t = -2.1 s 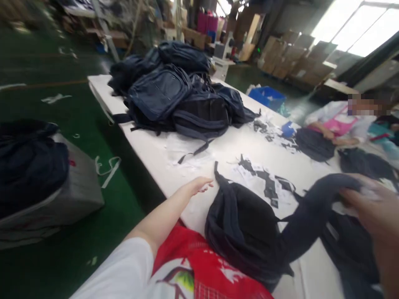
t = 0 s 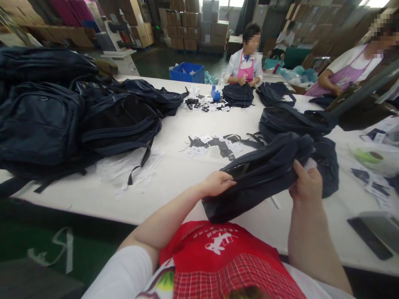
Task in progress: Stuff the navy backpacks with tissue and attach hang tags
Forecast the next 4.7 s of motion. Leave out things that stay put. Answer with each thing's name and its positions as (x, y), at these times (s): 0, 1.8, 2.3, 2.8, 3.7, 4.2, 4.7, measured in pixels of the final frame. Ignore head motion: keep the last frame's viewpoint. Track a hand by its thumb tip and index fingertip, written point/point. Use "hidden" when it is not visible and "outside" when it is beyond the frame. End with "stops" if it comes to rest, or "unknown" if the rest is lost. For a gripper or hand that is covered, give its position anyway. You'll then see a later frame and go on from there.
navy backpack: (256, 177) (221, 183) (224, 180) (202, 205) (230, 183) (224, 184) (219, 196)
crumpled white tissue wad: (310, 164) hidden (273, 152) (229, 185) (227, 203) (233, 173) (217, 194)
left hand: (237, 183)/(228, 190) (182, 194)/(182, 199) (203, 187)/(208, 184) (218, 183)/(217, 191) (227, 202)/(220, 206) unknown

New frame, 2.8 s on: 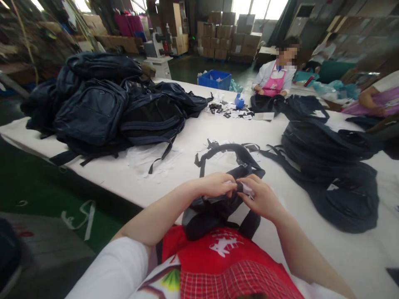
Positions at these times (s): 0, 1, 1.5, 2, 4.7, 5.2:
navy backpack: (218, 203) (247, 189) (240, 189) (233, 200) (242, 198) (225, 187)
crumpled white tissue wad: (247, 190) (242, 208) (251, 181) (233, 197) hidden hidden
left hand: (237, 186)/(234, 194) (242, 207)/(233, 210) unknown
right hand: (242, 192)/(237, 183) (244, 214)/(245, 213) (253, 186)/(255, 186) (268, 175)/(268, 177) (268, 205)/(269, 207) (267, 176)/(270, 182)

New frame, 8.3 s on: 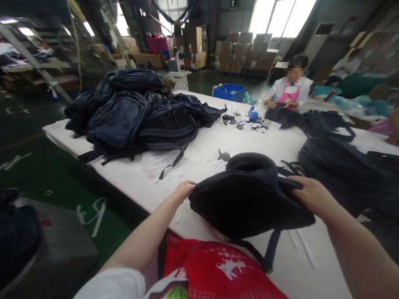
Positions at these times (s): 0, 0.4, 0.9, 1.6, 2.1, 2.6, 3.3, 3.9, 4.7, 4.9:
navy backpack: (249, 199) (246, 196) (213, 177) (210, 174) (211, 164) (212, 166) (222, 180) (224, 203) (217, 203) (216, 204)
black and white hang tag set: hidden hidden hidden (255, 169) (254, 173) (257, 179) (285, 191) (276, 189) (283, 205) (271, 213)
crumpled white tissue wad: hidden (216, 185) (214, 189) (212, 194) (217, 181) (209, 181) (242, 187) hidden hidden hidden
left hand: (198, 187)/(196, 185) (222, 181)/(227, 169) (206, 177)/(207, 176) (227, 188)/(224, 196) (229, 178)/(227, 187) (223, 175)/(221, 182) (255, 188)/(248, 174) (278, 203)/(264, 210) (258, 191)/(257, 190) (270, 217)/(263, 213)
right hand: (284, 184)/(280, 188) (257, 168)/(251, 170) (211, 178)/(216, 177) (261, 173)/(260, 175) (252, 180)/(254, 182) (268, 179)/(267, 184) (291, 194)/(284, 201) (288, 190)/(272, 198) (285, 202)/(296, 208) (272, 208)/(276, 208)

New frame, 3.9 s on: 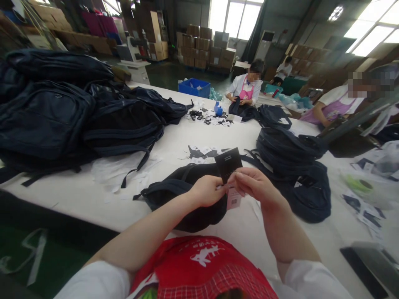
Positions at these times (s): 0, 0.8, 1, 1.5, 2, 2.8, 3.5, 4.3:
navy backpack: (187, 198) (181, 198) (181, 199) (180, 207) (184, 207) (187, 200) (193, 198) (191, 195)
black and white hang tag set: (230, 174) (236, 187) (228, 196) (212, 194) (213, 209) (268, 238) hidden hidden
crumpled white tissue wad: hidden hidden hidden hidden hidden (200, 204) (207, 203) (215, 202)
left hand: (233, 186)/(224, 195) (215, 179)/(217, 178) (226, 200)/(223, 197) (213, 187)/(210, 197) (219, 199)/(210, 210) (208, 194)/(216, 192) (221, 202)/(223, 202) (223, 207)/(213, 203)
right hand: (237, 173)/(227, 183) (237, 184)/(246, 187) (228, 191)/(232, 191) (229, 196)/(218, 191) (218, 195)/(225, 195) (262, 196)/(246, 183) (221, 204)/(221, 198) (220, 208)/(220, 199)

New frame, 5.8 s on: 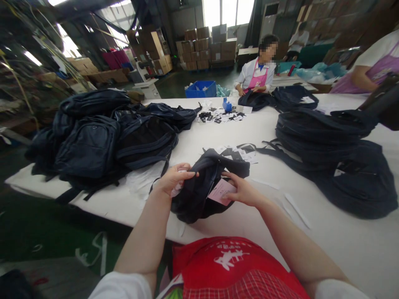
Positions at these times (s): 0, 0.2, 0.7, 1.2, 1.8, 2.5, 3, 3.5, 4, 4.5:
navy backpack: (199, 187) (199, 186) (206, 194) (211, 194) (216, 194) stops
black and white hang tag set: (222, 192) (209, 198) (230, 203) (282, 237) (285, 237) (276, 235) (276, 236) (274, 235) (285, 232) (262, 203)
crumpled white tissue wad: (178, 183) (175, 182) (185, 187) hidden hidden hidden hidden hidden (244, 217) hidden
left hand: (196, 175)/(181, 173) (191, 174)/(176, 173) (202, 171)/(198, 178) unknown
right hand: (223, 198)/(220, 175) (212, 201)/(214, 188) (230, 203)/(226, 199) (281, 233)/(277, 235) (283, 234)/(282, 238) (279, 230)/(270, 229) (284, 227)/(277, 232) (277, 221)/(271, 226) (282, 229)/(278, 230) (263, 217)/(263, 221)

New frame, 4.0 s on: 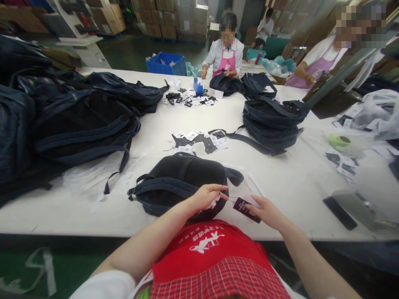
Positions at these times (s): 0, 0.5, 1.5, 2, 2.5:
navy backpack: (182, 184) (182, 184) (179, 191) (233, 182) (281, 175)
black and white hang tag set: (248, 208) (230, 187) hidden hidden hidden
crumpled white tissue wad: (214, 202) hidden hidden (161, 204) (174, 193)
left hand: (221, 193)/(228, 189) (236, 209)/(236, 182) (217, 201)/(218, 205) (164, 183)/(171, 189) (177, 194)/(180, 182)
right hand: (246, 206)/(243, 207) (231, 199)/(231, 203) unknown

